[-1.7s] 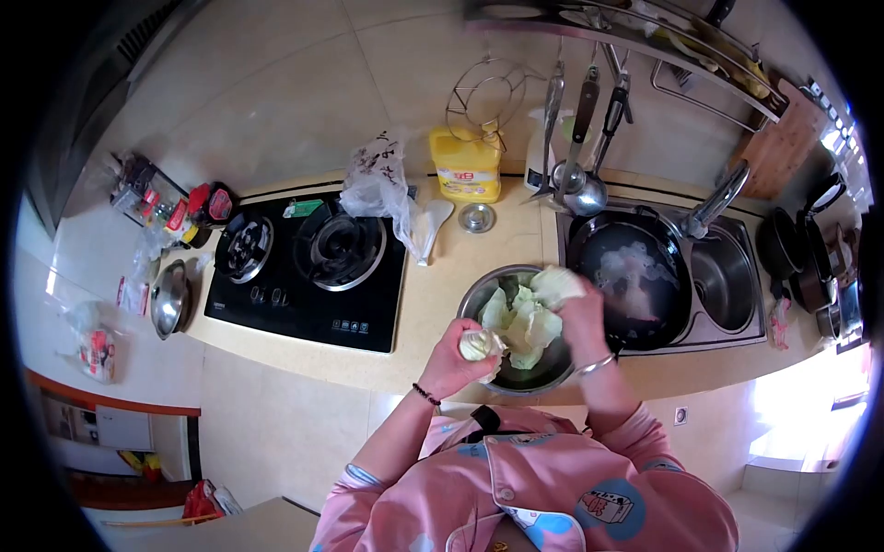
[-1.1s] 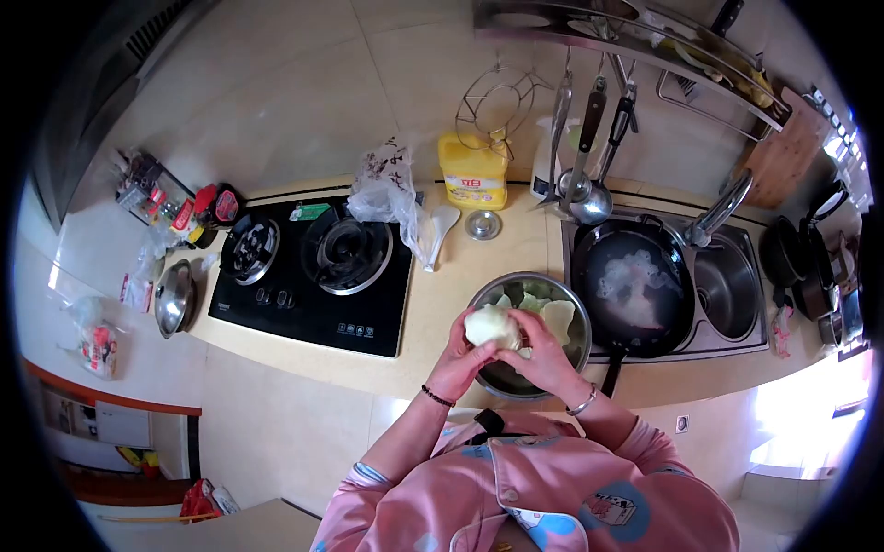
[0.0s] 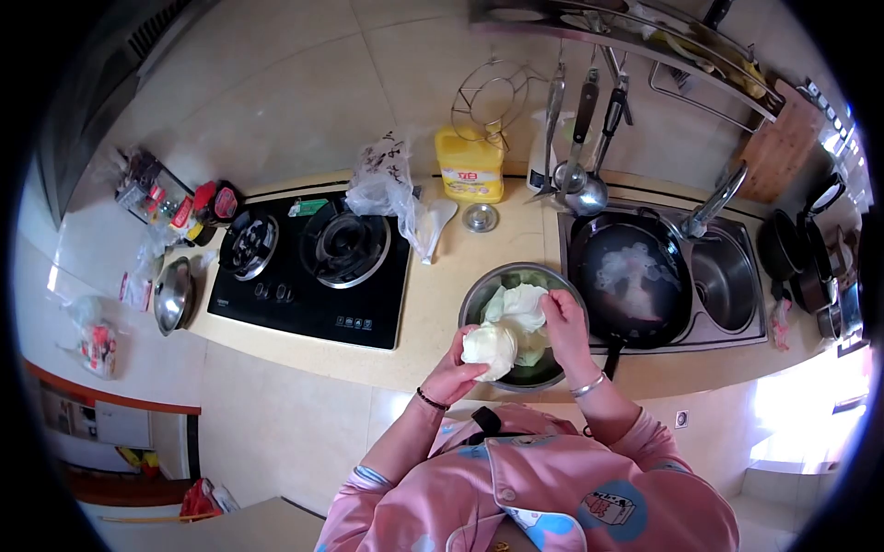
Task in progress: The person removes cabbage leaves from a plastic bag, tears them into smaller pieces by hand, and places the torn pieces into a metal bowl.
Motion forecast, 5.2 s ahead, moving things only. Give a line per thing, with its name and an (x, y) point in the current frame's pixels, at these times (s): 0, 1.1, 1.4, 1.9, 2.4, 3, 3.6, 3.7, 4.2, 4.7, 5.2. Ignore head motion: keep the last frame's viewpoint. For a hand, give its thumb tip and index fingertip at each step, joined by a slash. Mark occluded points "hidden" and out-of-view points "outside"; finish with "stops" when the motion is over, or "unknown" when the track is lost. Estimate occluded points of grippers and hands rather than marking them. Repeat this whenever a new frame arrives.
pale cabbage head: (488, 351) (490, 344) (491, 351) (491, 341) (490, 349) (476, 353) (464, 334) (474, 330) (491, 331) (486, 326) (484, 325)
pale cabbage leaf: hidden hidden hidden hidden (559, 327) (567, 307) (561, 280) (546, 304) stops
left hand: (485, 365)/(480, 323) (481, 356)/(487, 320) (476, 364)/(490, 322) (491, 347)/(491, 322) (490, 355)/(488, 326) (456, 351)/(478, 329) (445, 329)/(471, 314) (437, 315)/(475, 310) (474, 343)/(480, 305) (490, 360)/(474, 309) (473, 312)/(488, 304)
right hand: (542, 300)/(542, 299) (512, 344)/(518, 314) (516, 352)/(516, 324) (509, 359)/(513, 321) (524, 345)/(519, 327) (517, 329)/(516, 323) (539, 300)/(544, 288) (531, 321)/(543, 291) (510, 341)/(515, 313) (522, 346)/(527, 336) (509, 373)/(504, 349)

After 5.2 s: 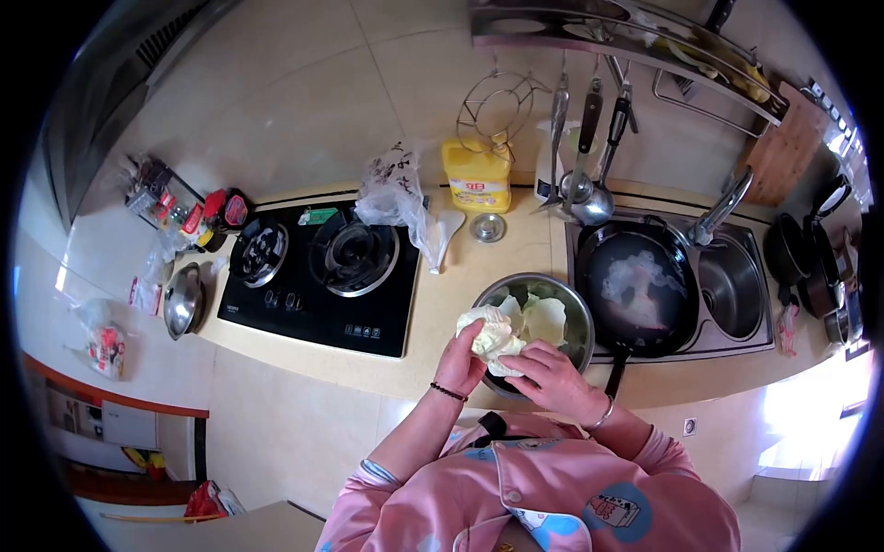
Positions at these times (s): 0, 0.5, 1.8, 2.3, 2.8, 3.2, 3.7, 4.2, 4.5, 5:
pale cabbage leaf: hidden (516, 361) (509, 371) (531, 372) (538, 334) hidden hidden hidden hidden hidden
left hand: (478, 322)/(494, 314) (474, 320)/(500, 321) (480, 321)/(500, 317) (486, 318)/(501, 323) (467, 314)/(499, 314) (503, 352)/(491, 308) (493, 340)/(486, 314) (517, 359)/(487, 320) (505, 358)/(482, 320) (506, 360)/(489, 323)
right hand: (512, 383)/(508, 359) (523, 379)/(521, 374) (504, 368)/(515, 366) (525, 367)/(537, 362) (536, 364)/(534, 337) (518, 343)/(524, 323) (516, 348)/(519, 315) (510, 339)/(521, 331) (546, 312)/(542, 312) (514, 339)/(518, 310)

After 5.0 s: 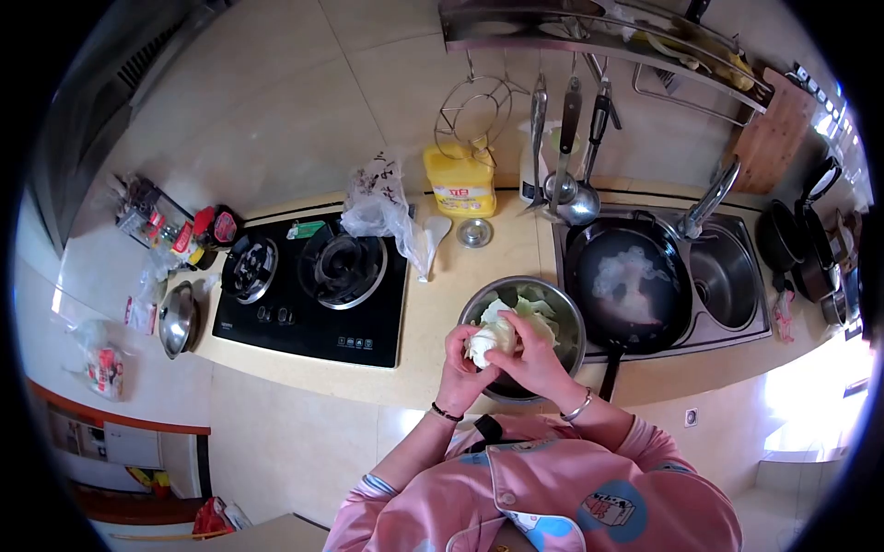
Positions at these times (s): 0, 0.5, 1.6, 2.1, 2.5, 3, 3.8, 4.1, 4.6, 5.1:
pale cabbage head: (490, 342) (480, 353) (491, 349) (490, 352) (495, 360) (492, 361) (462, 338) (471, 339) (483, 353) (483, 355)
left hand: (497, 366)/(478, 330) (467, 363)/(479, 331) (504, 368)/(492, 325) (493, 360)/(493, 327) (500, 372)/(500, 336) (501, 377)/(493, 336) (457, 351)/(450, 314) (468, 350)/(462, 322) (470, 342)/(480, 330) (495, 376)/(487, 336)
right hand: (503, 345)/(506, 316) (521, 340)/(519, 331) (525, 353)/(517, 332) (524, 349)/(521, 332) (521, 357)/(513, 343) (515, 344)/(512, 339) (527, 341)/(539, 302) (514, 358)/(521, 312) (501, 364)/(497, 340) (508, 358)/(510, 352)

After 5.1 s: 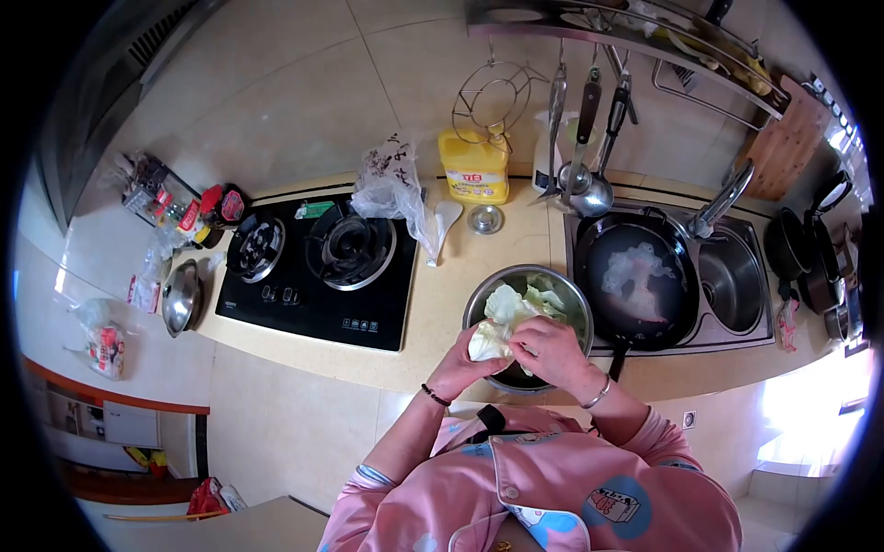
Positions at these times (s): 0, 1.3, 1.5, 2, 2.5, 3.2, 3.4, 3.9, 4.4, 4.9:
left hand: (502, 364)/(495, 323) (474, 347)/(503, 321) (473, 347)/(499, 322) (483, 327)/(493, 324) (468, 315)/(503, 327) (498, 356)/(494, 320) (499, 362)/(491, 320) (497, 371)/(492, 324) (493, 357)/(494, 314) (477, 317)/(497, 320)
right hand: (516, 346)/(518, 340) (530, 325)/(519, 323) (529, 330)/(521, 332) (517, 359)/(515, 342) (553, 334)/(558, 310) (511, 357)/(512, 332) (517, 354)/(514, 340) (540, 312)/(545, 303) (523, 344)/(520, 323) (523, 334)/(524, 323)

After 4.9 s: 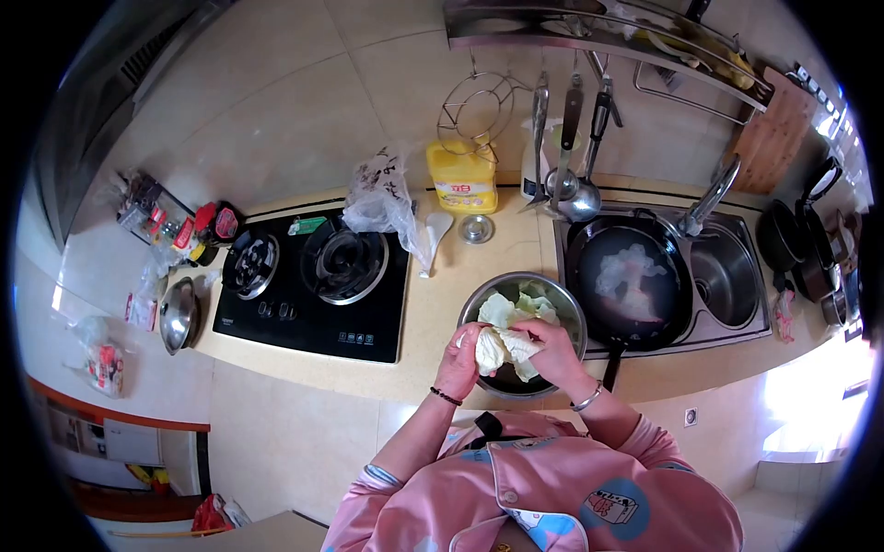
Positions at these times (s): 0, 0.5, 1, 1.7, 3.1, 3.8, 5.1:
pale cabbage head: (490, 351) (487, 352) (476, 334) (491, 341) (491, 336) (489, 331) (490, 343)
left hand: (469, 326)/(489, 328) (475, 319)/(503, 339) (450, 314)/(481, 312) (472, 335)/(490, 322) (494, 332)/(482, 318) (489, 342)/(485, 314) (510, 369)/(492, 321)
right hand: (516, 341)/(516, 329) (523, 329)/(521, 331) (521, 338)/(525, 311) (512, 351)/(508, 333) (505, 360)/(505, 353) (524, 339)/(525, 313) (505, 345)/(512, 325)

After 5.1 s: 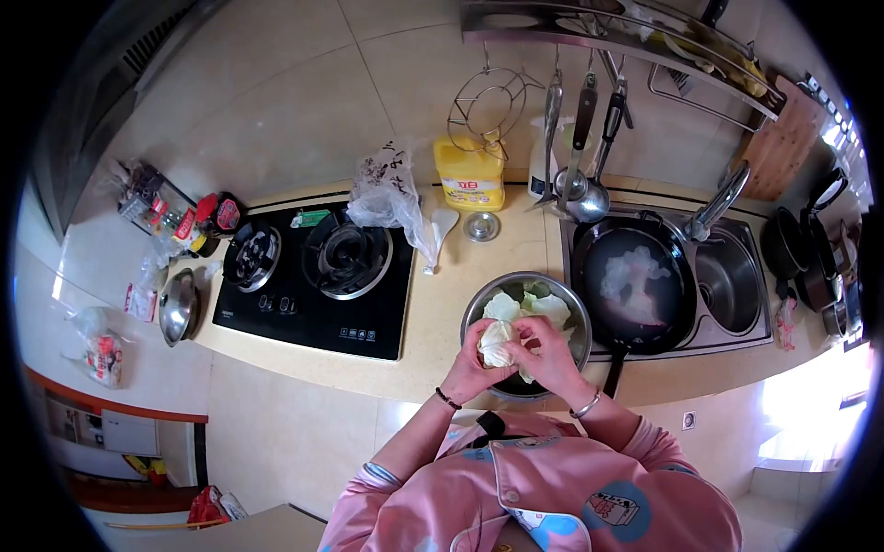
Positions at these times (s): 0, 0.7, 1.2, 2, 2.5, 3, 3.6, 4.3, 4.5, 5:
pale cabbage head: (496, 344) (485, 345) (499, 338) (489, 344) (498, 355) (498, 358) (504, 335) (496, 344) (478, 337) (491, 341)
left hand: (515, 370)/(498, 322) (487, 367)/(483, 324) (495, 354)/(494, 323) (478, 330)/(496, 331) (504, 363)/(499, 341) (497, 360)/(499, 344) (510, 346)/(486, 313) (482, 325)/(492, 323) (448, 314)/(487, 321) (503, 360)/(488, 320)
right hand: (511, 347)/(518, 326) (515, 348)/(514, 333) (509, 356)/(507, 352) (532, 344)/(538, 314) (518, 338)/(522, 334) (518, 345)/(516, 332) (516, 344)/(521, 325) (513, 352)/(511, 340) (526, 342)/(526, 328) (509, 352)/(507, 327)

